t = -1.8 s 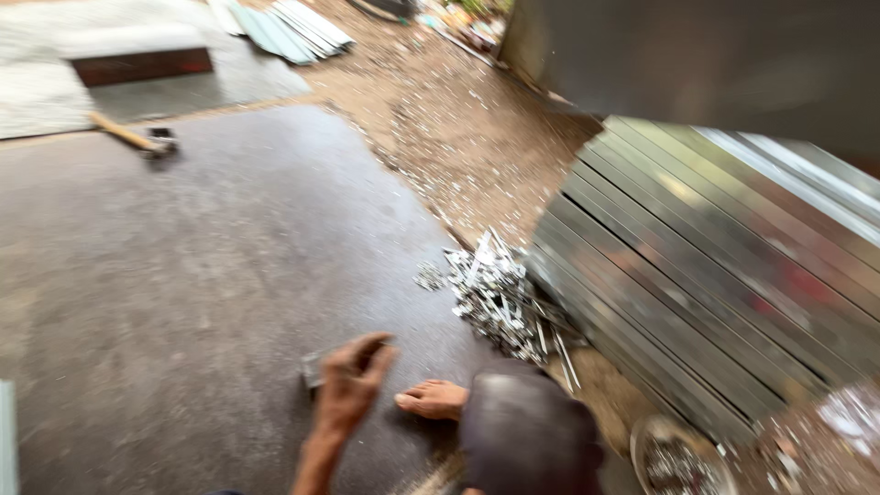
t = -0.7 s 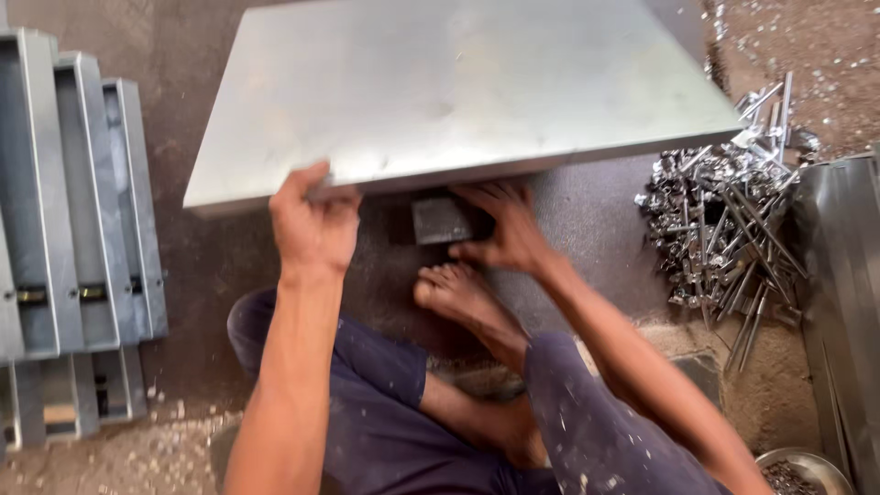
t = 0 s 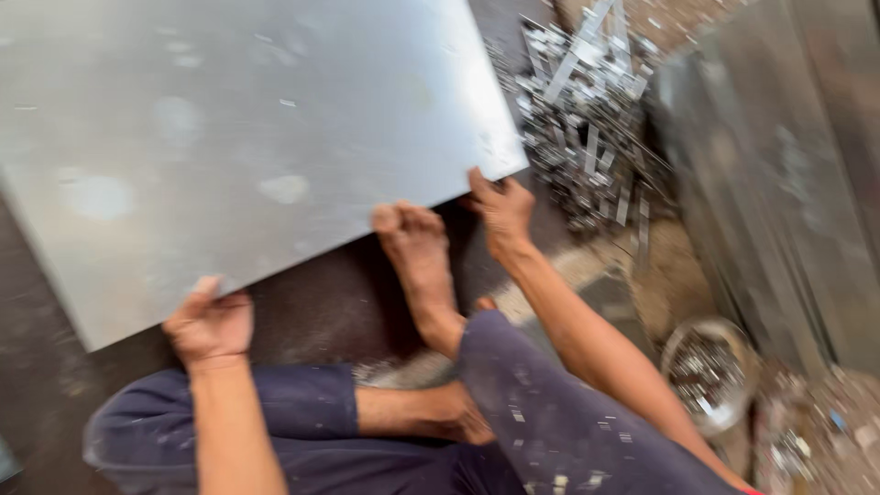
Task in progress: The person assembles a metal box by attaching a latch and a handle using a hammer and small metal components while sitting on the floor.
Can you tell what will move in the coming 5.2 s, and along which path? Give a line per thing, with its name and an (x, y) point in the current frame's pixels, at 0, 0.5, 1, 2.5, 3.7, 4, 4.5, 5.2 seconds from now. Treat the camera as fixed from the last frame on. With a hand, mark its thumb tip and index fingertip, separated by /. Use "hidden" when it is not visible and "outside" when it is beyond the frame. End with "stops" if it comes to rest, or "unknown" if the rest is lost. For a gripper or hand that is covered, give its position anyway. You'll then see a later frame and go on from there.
large sheet metal panel: (234, 117) (289, 61) stops
ball-peen hammer with worn handle: hidden hidden (528, 435) (528, 435) (541, 424) (535, 399) stops
left hand: (205, 279)/(190, 249) (568, 226)/(574, 198) (600, 218)/(610, 182) (565, 236)/(578, 222) (557, 247)/(582, 227) (542, 249)/(571, 225) (533, 248)/(555, 225) (544, 248)/(557, 225)
right hand: (473, 171)/(476, 174) (602, 280)/(603, 269) (707, 352)/(708, 344) (593, 217)/(598, 204) (601, 448)/(604, 443) (552, 464)/(560, 464) (457, 328)/(460, 329) (540, 376)/(537, 383)

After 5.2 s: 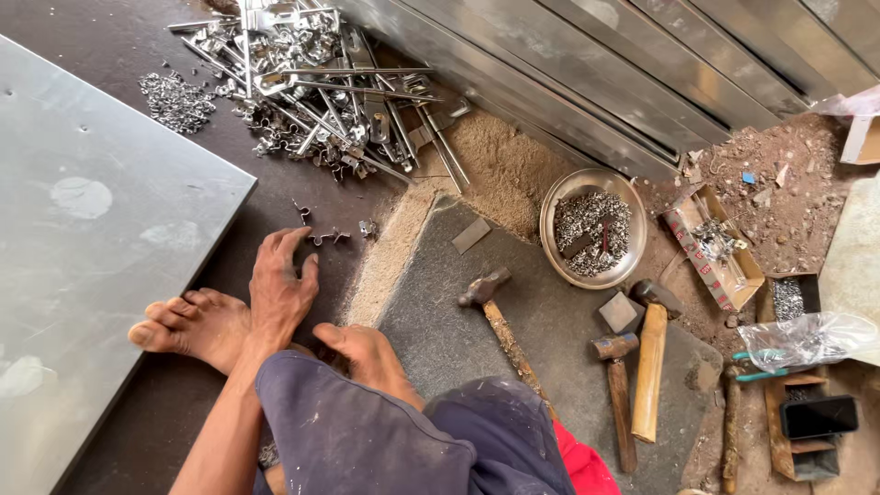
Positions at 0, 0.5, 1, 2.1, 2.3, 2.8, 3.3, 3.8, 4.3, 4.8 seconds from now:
small hammer with long wooden handle: hidden hidden hidden (573, 261) (432, 255) (353, 282) (406, 292) (452, 319) (458, 308) (458, 308)
small metal guide bracket: (320, 239) (320, 239) (320, 239) (320, 239) (320, 239) (320, 239) (320, 239) (330, 258) (224, 273) (49, 286)
small metal guide bracket: (301, 212) (301, 212) (301, 212) (301, 212) (301, 212) (300, 235) (283, 243) (261, 253) (229, 267) (53, 276)
small metal latch staple: (340, 237) (340, 237) (340, 237) (250, 252) (248, 269) stops
left hand: (313, 258)/(305, 229) (309, 260)/(303, 235) (328, 248)/(322, 239) (258, 255)/(260, 242) (259, 265)/(257, 239) (254, 255)/(244, 249) (268, 276)/(255, 237) (316, 286)/(316, 248) (224, 277)/(215, 255) (78, 280)/(35, 259)
right hand: (430, 352)/(439, 356) (463, 360)/(467, 367) (787, 432)/(779, 431) (464, 294)/(465, 265) (445, 306)/(445, 288) (361, 306)/(360, 289) (415, 319)/(418, 296) (433, 286)/(434, 271) (412, 158)/(411, 154) (590, 238)/(598, 233)

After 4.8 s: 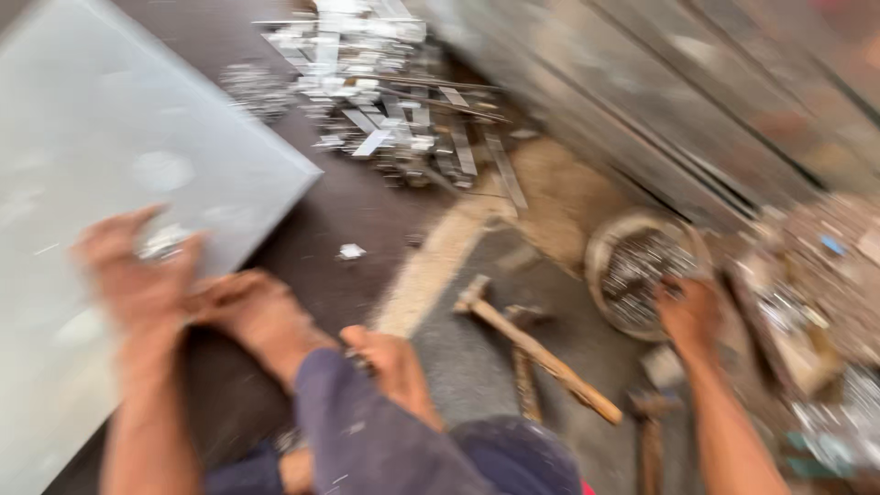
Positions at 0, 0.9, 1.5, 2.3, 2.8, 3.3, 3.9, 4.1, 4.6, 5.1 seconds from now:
latch bolt rod with hasp: hidden (397, 107) (316, 87) (179, 217) (208, 150) (187, 174) (247, 248) (211, 317) (226, 338) (80, 248)
small metal guide bracket: (162, 245) (141, 262) (141, 262) (128, 281) (141, 232) (130, 247) (262, 258) (235, 343) (242, 354) (73, 272)
small metal guide bracket: (171, 238) (59, 241) (59, 241) (59, 241) (59, 241) (59, 241) (113, 201) (99, 207) (111, 259) (78, 221)
small metal latch staple: (351, 252) hidden hidden hidden hidden hidden hidden hidden hidden outside
short red marking pen: (668, 287) (345, 270) (345, 270) (345, 270) (345, 270) hidden hidden hidden hidden hidden
left hand: (190, 244)/(161, 221) (315, 267)/(320, 254) (115, 280)/(95, 259) (116, 267)/(127, 247) (127, 250)/(118, 226) (119, 259)/(110, 241) (137, 199)/(144, 191) (102, 209)/(122, 202) (110, 261)/(106, 238) (111, 308)/(94, 297)
right hand: (657, 283)/(665, 279) (390, 107)/(389, 87) (336, 50)/(341, 50) (226, 226)/(242, 208) (242, 191)/(243, 193) (227, 209)/(223, 211) (277, 226)/(288, 251) (241, 295)/(265, 318) (246, 306)/(267, 327) (136, 255)/(136, 264)

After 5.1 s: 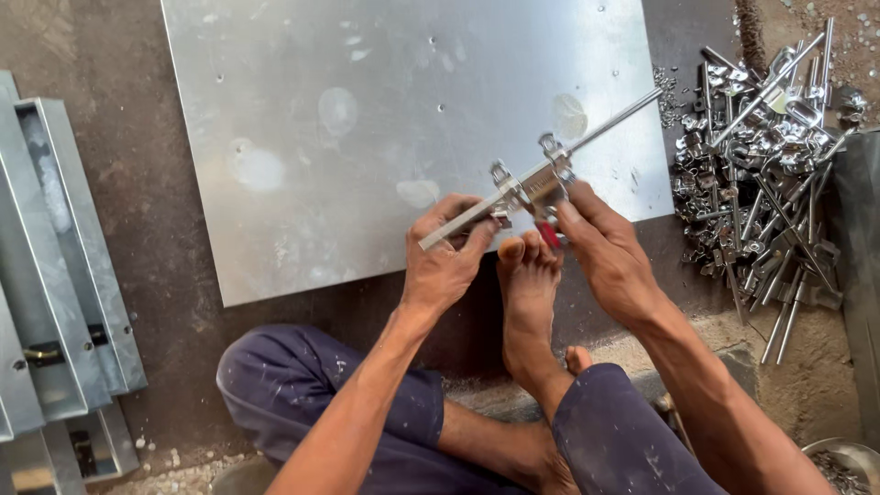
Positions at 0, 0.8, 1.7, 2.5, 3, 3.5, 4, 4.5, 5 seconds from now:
latch bolt rod with hasp: (539, 176) (414, 220) (452, 148) (463, 156) (454, 203) (467, 194) (451, 208) (451, 218) (454, 211)
small metal guide bracket: (506, 183) (398, 237) (398, 237) (398, 237) (398, 237) (450, 230) (458, 228) (462, 241) (452, 245)
small metal guide bracket: (555, 155) (467, 187) (467, 187) (455, 156) (418, 174) (418, 174) (418, 174) (418, 174) (417, 164)
small metal latch staple: (500, 219) (469, 251) (492, 196) (485, 197) (498, 220) (505, 217) (490, 214) stops
left hand: (493, 225)/(489, 206) (457, 257)/(454, 243) (418, 217)/(424, 171) (475, 163)/(466, 138) (437, 216)/(448, 182) (455, 241)/(450, 212) (455, 238)/(444, 219) (448, 249)/(446, 238) (445, 188)/(430, 177)
right hand: (566, 214)/(538, 210) (471, 241)/(457, 226) (485, 225)/(494, 189) (464, 209)/(490, 192) (488, 238)/(496, 210) (500, 235)/(498, 203) (503, 230)/(483, 201) stops

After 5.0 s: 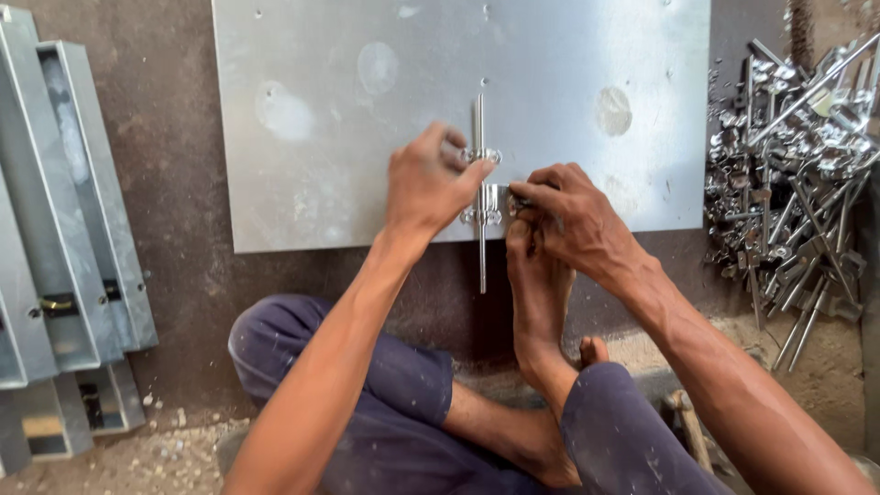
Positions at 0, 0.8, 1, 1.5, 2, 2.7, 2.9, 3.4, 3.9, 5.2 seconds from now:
latch bolt rod with hasp: (484, 195) (476, 206) (475, 205) (468, 205) (468, 203) (466, 200) (466, 201) (467, 200) (467, 202) (457, 209)
small metal guide bracket: (481, 157) (474, 128) (462, 129) (437, 140) (437, 136) (438, 132) (440, 132) (444, 128) stops
short red marking pen: (632, 322) (628, 321) (619, 284) (487, 237) (478, 237) (450, 236) (492, 142) (474, 122) (450, 123) (516, 227)
left hand: (479, 170)/(465, 156) (482, 226)/(466, 107) (476, 229)/(469, 110) (469, 222)/(458, 110) (471, 217)/(459, 110) (468, 213)/(458, 105) (468, 218)/(460, 107) (468, 217)/(462, 108) (469, 218)/(450, 97) (486, 226)/(488, 201)
right hand: (540, 224)/(514, 190) (639, 325)/(649, 307) (624, 298)/(625, 275) (490, 244)/(489, 224) (484, 246)/(481, 228) (461, 242)/(456, 224) (492, 150)/(495, 142) (482, 122)/(481, 117) (456, 127)/(452, 117) (520, 230)/(522, 217)

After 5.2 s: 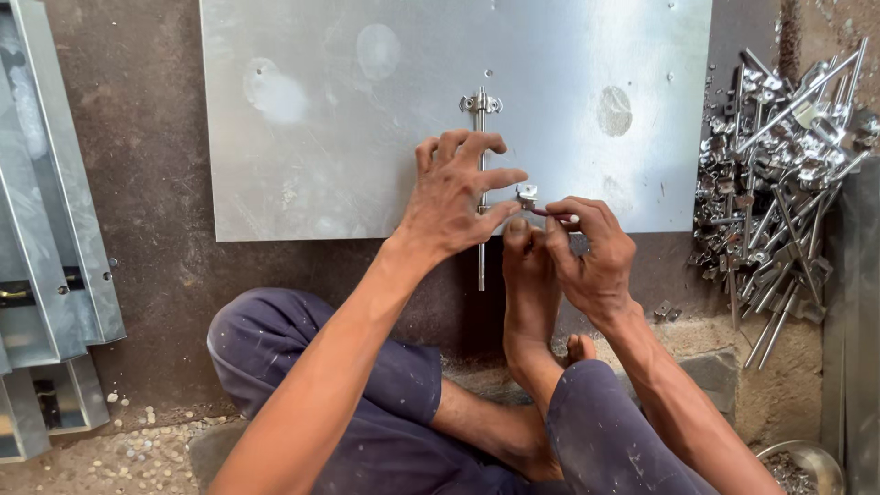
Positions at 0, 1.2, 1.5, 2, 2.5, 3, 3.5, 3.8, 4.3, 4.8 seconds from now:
large sheet metal panel: (457, 89) (457, 89) (457, 89) (457, 89) (493, 96) (494, 66) (447, 94) stops
latch bolt rod with hasp: (481, 193) (481, 193) (484, 200) (394, 263) (401, 273) stops
small metal guide bracket: (481, 103) (481, 103) (486, 105) (459, 263) (499, 286) hidden hidden hidden hidden hidden
small metal latch staple: (527, 194) (528, 197) (527, 199) (581, 262) (589, 279) stops
short red marking pen: (553, 214) (540, 199) (581, 257) (568, 259) (556, 260) stops
left hand: (516, 212)/(520, 186) (521, 214)/(523, 193) (501, 181)/(481, 111) (436, 292)/(458, 254) (386, 222)/(410, 232) (416, 239)/(428, 246) (402, 262)/(414, 264) (494, 292)/(490, 301) (741, 480)/(729, 459) (816, 470)/(813, 446)
right hand: (552, 218)/(555, 205) (545, 205)/(548, 191) (586, 260)/(593, 252) (595, 266)/(605, 257) (759, 227)/(740, 251) (694, 232)/(686, 238) (687, 286)/(680, 278) (733, 394)/(739, 382) outside outside

